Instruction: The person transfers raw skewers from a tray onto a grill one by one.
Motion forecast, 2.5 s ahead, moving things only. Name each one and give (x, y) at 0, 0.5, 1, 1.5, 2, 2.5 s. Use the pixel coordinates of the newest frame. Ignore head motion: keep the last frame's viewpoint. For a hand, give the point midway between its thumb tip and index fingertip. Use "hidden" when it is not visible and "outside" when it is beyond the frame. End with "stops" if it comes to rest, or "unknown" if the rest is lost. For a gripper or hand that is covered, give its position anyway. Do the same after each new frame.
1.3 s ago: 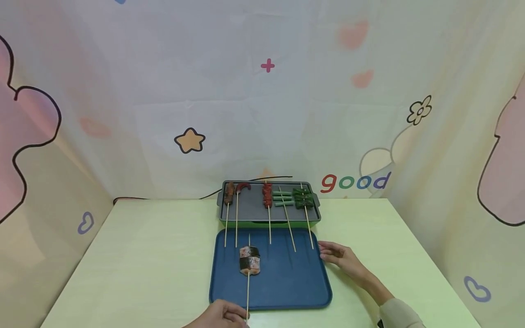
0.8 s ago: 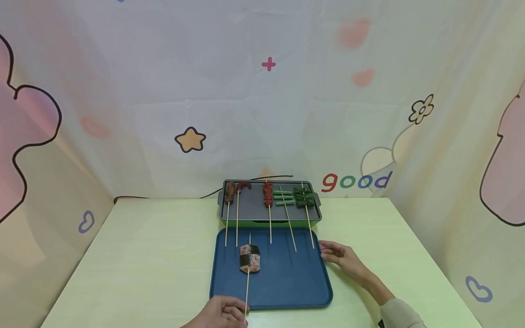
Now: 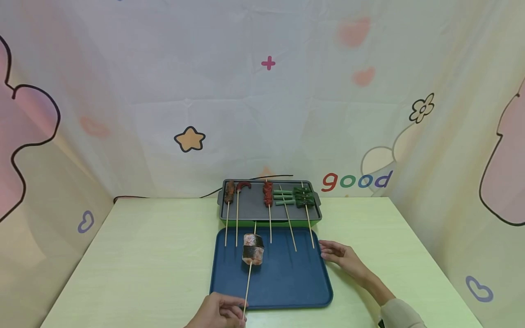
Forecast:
seaweed-wrapped meat skewer: (253, 250) (252, 239) (249, 216) (250, 202) stops
left hand: (250, 300) (251, 292) (249, 261) (253, 237) stops

